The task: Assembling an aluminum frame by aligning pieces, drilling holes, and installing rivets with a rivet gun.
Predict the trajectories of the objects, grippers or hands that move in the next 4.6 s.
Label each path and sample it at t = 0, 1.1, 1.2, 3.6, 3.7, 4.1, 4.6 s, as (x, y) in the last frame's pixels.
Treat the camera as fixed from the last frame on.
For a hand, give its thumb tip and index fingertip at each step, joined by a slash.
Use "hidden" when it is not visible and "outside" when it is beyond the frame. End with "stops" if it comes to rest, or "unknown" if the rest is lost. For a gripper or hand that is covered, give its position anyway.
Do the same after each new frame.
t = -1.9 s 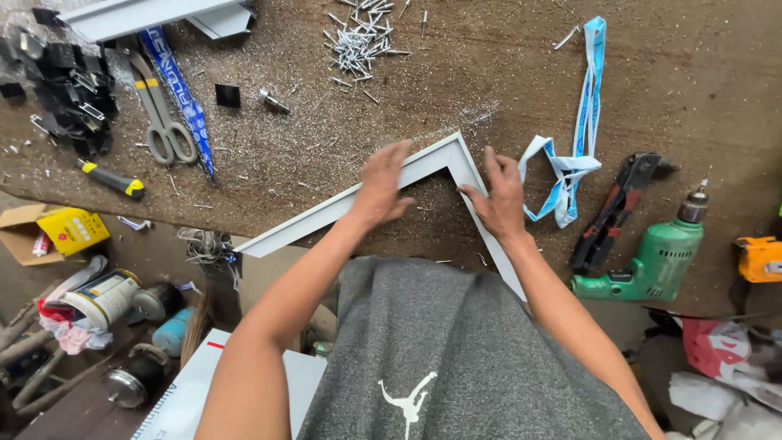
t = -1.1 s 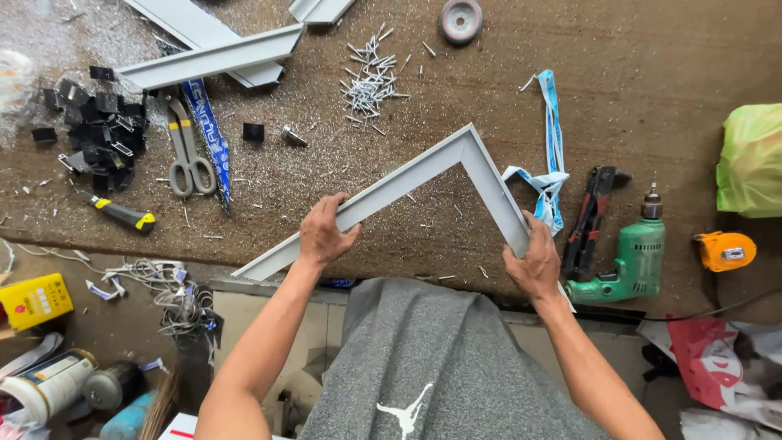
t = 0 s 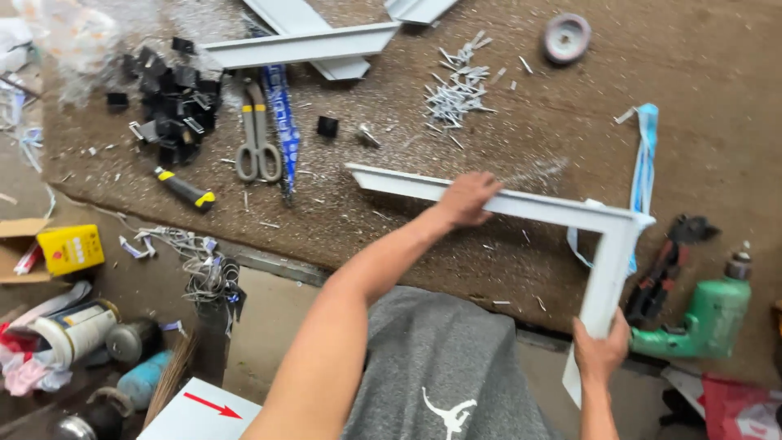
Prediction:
L-shaped aluminum frame section: (556, 211) (542, 132) (547, 131) (560, 123) stops
short mitered aluminum profile: (303, 46) outside (306, 32) stops
long mitered aluminum profile: hidden hidden hidden outside outside outside (284, 175)
left hand: (492, 211)/(506, 186) (287, 9)/outside outside outside outside unknown
right hand: (579, 319)/(617, 306) (562, 245)/(597, 232) (570, 243)/(608, 230) (510, 115)/(516, 106) (501, 95)/(505, 86) (473, 165)/(478, 161) (616, 203)/(622, 188)

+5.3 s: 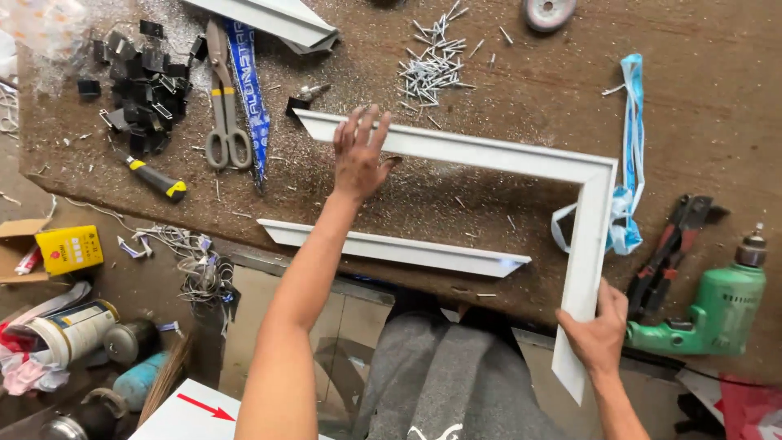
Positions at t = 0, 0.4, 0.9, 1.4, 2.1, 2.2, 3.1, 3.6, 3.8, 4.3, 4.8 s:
L-shaped aluminum frame section: (525, 160) (541, 124) (580, 54) (558, 104) (566, 65) (567, 65) (615, 206) stops
short mitered aluminum profile: (263, 15) (263, 15) (263, 15) (263, 15) (263, 15) (263, 15) (263, 15) (251, 14) (240, 9) outside outside
long mitered aluminum profile: (393, 249) (393, 249) (393, 249) (393, 249) (393, 249) (393, 249) (365, 254) (346, 237) (357, 240) (335, 227) (351, 218)
blue and white plastic film strip: (629, 183) (629, 183) (629, 183) (629, 183) outside outside hidden hidden hidden hidden hidden
left hand: (400, 159)/(388, 119) (418, 115)/(419, 80) (433, 47)/(435, 5) (434, 89)/(437, 51) (451, 63)/(457, 30) (450, 61)/(456, 29) (305, 233)/(329, 239) (246, 28)/(252, 4) (236, 18)/outside (164, 33)/(126, 2) (353, 190)/(356, 193)
right hand: (563, 313)/(597, 274) (568, 269)/(607, 236) (587, 215)/(632, 181) (569, 243)/(614, 216) outside outside (471, 236)/(465, 217) (367, 237)/(366, 221) (373, 241)/(378, 224) (353, 215)/(362, 194) (359, 204)/(372, 183)

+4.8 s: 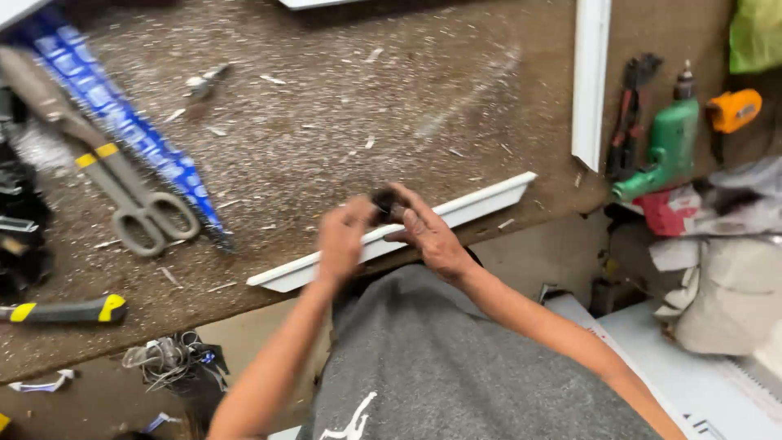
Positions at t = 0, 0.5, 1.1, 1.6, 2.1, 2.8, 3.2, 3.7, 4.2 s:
long mitered aluminum profile: (393, 235) (454, 220) (541, 217) (540, 230) (552, 243) (567, 238) (563, 241) (557, 251) (551, 262)
black corner connector: (386, 204) (587, 184) (637, 175) (623, 175) (621, 169) (636, 164) (623, 164) (626, 166) (609, 177)
left hand: (379, 204)/(380, 205) (532, 210)/(538, 177) (586, 205)/(599, 168) (593, 204)/(598, 167) (595, 202)/(600, 165) (607, 203)/(612, 165) (605, 201)/(608, 163) (596, 203)/(602, 165) (597, 216)/(596, 178)
right hand: (402, 217)/(394, 184) (590, 184)/(591, 171) (643, 175)/(636, 161) (629, 175)/(625, 159) (629, 171)/(625, 154) (639, 165)/(634, 146) (627, 166)/(622, 149) (628, 167)/(623, 151) (613, 173)/(607, 159)

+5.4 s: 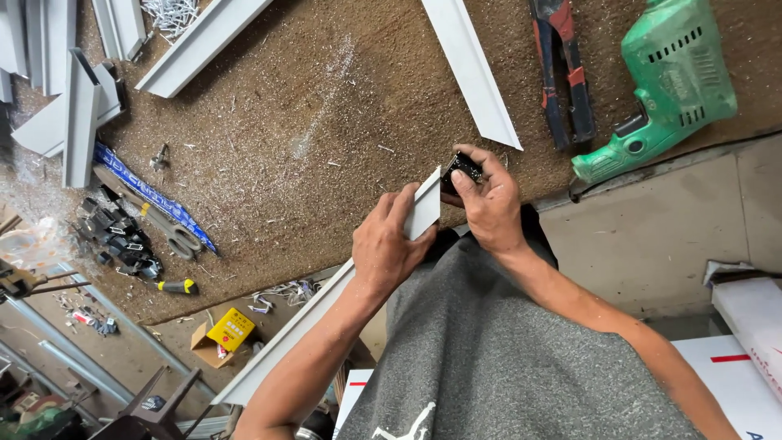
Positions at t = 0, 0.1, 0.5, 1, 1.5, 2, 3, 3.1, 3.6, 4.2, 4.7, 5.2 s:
long mitered aluminum profile: (332, 297) (334, 295) (364, 276) (370, 287) (372, 279) (379, 287) (394, 298) (396, 300) (406, 290) (404, 294) (409, 281) (412, 276)
black corner connector: (462, 171) (458, 171) (451, 228) (442, 245) (449, 270) (454, 287) (456, 255) (453, 246) (447, 240) (444, 257) stops
left hand: (434, 231)/(416, 184) (435, 232)/(416, 186) (443, 269)/(408, 247) (442, 271)/(415, 258) (438, 266)/(424, 258) (440, 273)/(422, 265) (458, 291)/(419, 266) (458, 294)/(419, 265) (443, 296)/(414, 265) (427, 309)/(404, 272) (428, 303)/(406, 265) (438, 291)/(408, 263)
right hand: (457, 175)/(459, 150) (449, 181)/(453, 154) (440, 237)/(437, 204) (434, 254)/(436, 223) (442, 281)/(447, 250) (444, 294)/(452, 274) (445, 269)/(444, 251) (442, 261)/(441, 247) (440, 246)/(444, 250) (441, 259)/(449, 263) (432, 277)/(428, 249) (427, 275)/(436, 262)

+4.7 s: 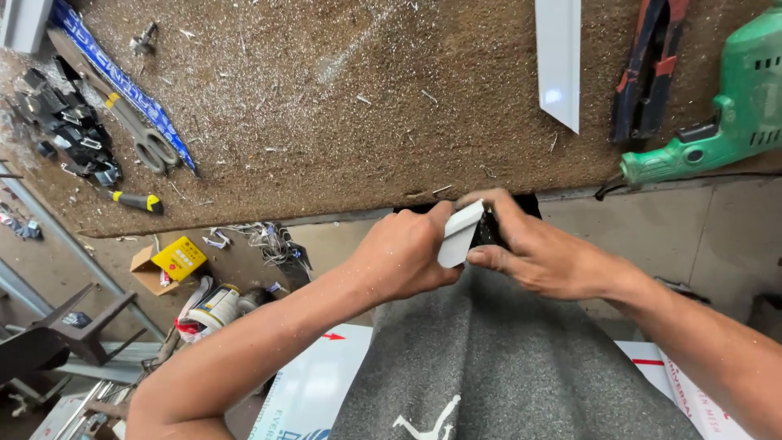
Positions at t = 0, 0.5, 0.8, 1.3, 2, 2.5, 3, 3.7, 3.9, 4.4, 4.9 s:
long mitered aluminum profile: (440, 247) (447, 243) (446, 251) (380, 338) (412, 357) (473, 299) (443, 301) (454, 297) (453, 292) (453, 268) (446, 257)
black corner connector: (485, 227) (486, 226) (480, 232) (500, 260) (507, 253) (516, 287) (526, 333) (513, 379) (514, 363) (535, 297) (541, 264)
left hand: (457, 274)/(440, 230) (474, 264)/(443, 228) (472, 268)/(441, 235) (504, 293)/(469, 243) (509, 278)/(481, 251) (527, 322)/(497, 262) (528, 364)/(507, 300) (501, 395)/(513, 328) (512, 393)/(510, 309) (537, 327)/(530, 251) (551, 290)/(534, 216)
right hand: (475, 249)/(470, 218) (467, 245)/(475, 234) (461, 246)/(477, 234) (508, 267)/(467, 207) (526, 267)/(483, 213) (554, 319)/(499, 233) (558, 365)/(511, 279) (536, 426)/(500, 334) (537, 411)/(500, 317) (554, 356)/(528, 262) (563, 323)/(525, 236)

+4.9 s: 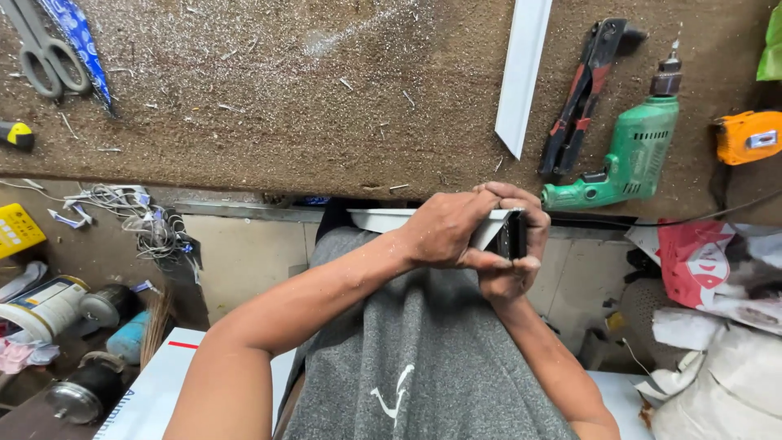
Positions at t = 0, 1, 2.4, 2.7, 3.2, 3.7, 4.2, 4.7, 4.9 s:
long mitered aluminum profile: (425, 225) (432, 202) (311, 127) (310, 130) (309, 131) (311, 130) (307, 133) (316, 143) (317, 147)
black corner connector: (510, 236) (542, 180) (459, 99) (462, 99) (454, 105) (459, 105) (447, 107) (459, 118) (457, 124)
black and red rivet gun: (584, 95) (584, 95) (479, 124) (489, 121) (475, 120) (484, 120) (461, 115) (565, 76) (574, 64)
left hand: (507, 265)/(499, 202) (542, 217)/(521, 169) (458, 114)/(451, 99) (458, 113)/(447, 103) (457, 112)/(445, 105) (447, 122)/(441, 97) (426, 114)/(436, 65) (429, 136)/(435, 94) (433, 141)/(431, 102)
right hand: (540, 272)/(506, 206) (538, 189)/(547, 156) (478, 165)/(498, 108) (482, 156)/(504, 111) (478, 155)/(495, 109) (476, 155)/(501, 114) (466, 153)/(472, 104) (543, 128)/(579, 65) (547, 105)/(589, 57)

